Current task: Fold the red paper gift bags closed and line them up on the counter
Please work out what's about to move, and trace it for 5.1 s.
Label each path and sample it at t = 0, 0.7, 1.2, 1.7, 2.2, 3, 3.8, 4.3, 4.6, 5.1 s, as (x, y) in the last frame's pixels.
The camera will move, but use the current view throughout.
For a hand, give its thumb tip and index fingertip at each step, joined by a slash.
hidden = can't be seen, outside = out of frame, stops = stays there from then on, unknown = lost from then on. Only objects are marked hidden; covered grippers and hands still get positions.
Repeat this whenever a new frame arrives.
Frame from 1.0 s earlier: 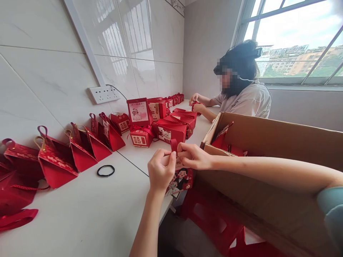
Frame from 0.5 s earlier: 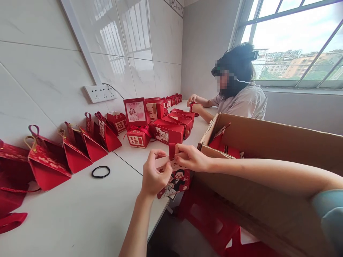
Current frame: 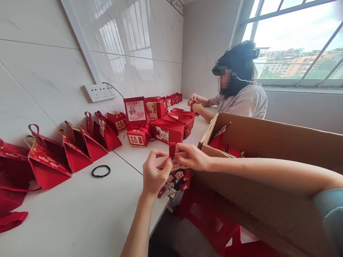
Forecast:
red gift bag with cartoon wedding couple: (176, 178) (176, 179) (176, 179) (176, 179) (176, 179) (175, 179) (153, 229) (34, 216) outside outside
left hand: (169, 158)/(165, 157) (172, 158)/(169, 156) (172, 158)/(167, 159) (171, 157)/(166, 158) (172, 160)/(171, 158) (169, 161)/(169, 159) (136, 253)/(138, 222) (46, 234)/(17, 234) (15, 246)/outside (55, 232)/(53, 213)
right hand: (178, 158)/(181, 158) (176, 158)/(174, 158) (178, 159)/(174, 158) (176, 159)/(180, 157) (180, 160)/(177, 159) (181, 161)/(177, 160) (172, 179)/(161, 165) unknown

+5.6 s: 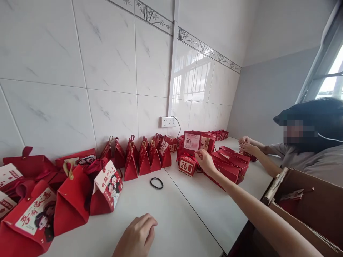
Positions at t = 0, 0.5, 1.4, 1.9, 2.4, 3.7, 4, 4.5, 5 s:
red gift bag with pink label: (192, 143) (191, 144) (170, 223) (170, 228) (173, 224) (174, 226) stops
left hand: (149, 225)/(156, 230) (147, 224)/(154, 227) (159, 219)/(159, 212) (159, 219)/(158, 216) (162, 219)/(161, 220) (170, 192)/(171, 203) stops
right hand: (194, 153)/(194, 155) (195, 144)/(197, 144) (186, 224)/(188, 227) (183, 194)/(179, 186) (180, 187)/(178, 183) (177, 203)/(173, 205) (177, 203)/(174, 205) (178, 203)/(175, 207) (179, 203)/(178, 208)

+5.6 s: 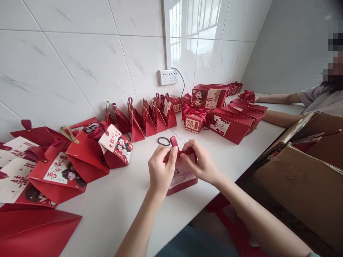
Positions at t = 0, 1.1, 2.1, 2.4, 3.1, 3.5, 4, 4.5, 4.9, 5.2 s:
left hand: (175, 148)/(176, 157) (175, 156)/(174, 155) (175, 155)/(173, 156) (175, 156)/(175, 156) stops

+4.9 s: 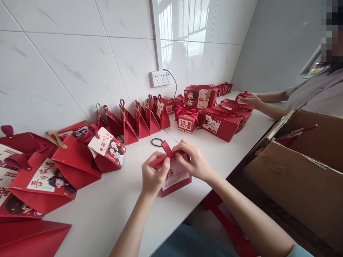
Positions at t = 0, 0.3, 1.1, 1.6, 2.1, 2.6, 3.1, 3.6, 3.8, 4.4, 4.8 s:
left hand: (170, 158)/(170, 162) (170, 158)/(170, 162) (171, 158)/(168, 163) (171, 157)/(169, 162) (171, 158)/(169, 162) (170, 157)/(169, 162) (169, 158)/(168, 164) (169, 156)/(169, 163) (169, 156)/(167, 161) (168, 157)/(170, 153) (170, 156)/(170, 152)
right hand: (179, 153)/(175, 156) (177, 154)/(174, 157) (182, 163)/(187, 169) (179, 159)/(184, 164) (171, 169)/(174, 152) (175, 168)/(175, 158) (179, 155)/(177, 152) (178, 154)/(176, 154) stops

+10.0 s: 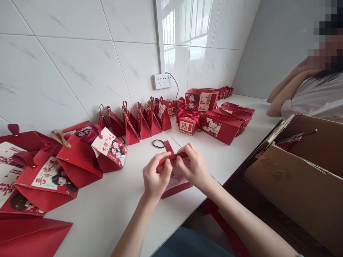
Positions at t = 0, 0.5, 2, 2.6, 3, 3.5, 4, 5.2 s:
red gift bag with pink label: (176, 176) (175, 176) (153, 147) (136, 143) (122, 147) stops
red gift bag with cream illustrated flap: (220, 128) (220, 128) (220, 128) (220, 128) (220, 128) (220, 128) (218, 135) (191, 173)
left hand: (167, 158)/(170, 154) (170, 158)/(171, 155) (142, 148)/(150, 147) (156, 158)/(149, 151) (147, 151)/(134, 143) (166, 164)/(171, 163) (168, 166)/(173, 168) (188, 172)/(180, 161)
right hand: (179, 156)/(179, 159) (179, 157)/(179, 160) (176, 170)/(172, 171) (176, 171)/(171, 170) (177, 171)/(172, 171) (215, 133)/(214, 126) (219, 138)/(229, 141) (192, 138)/(195, 143)

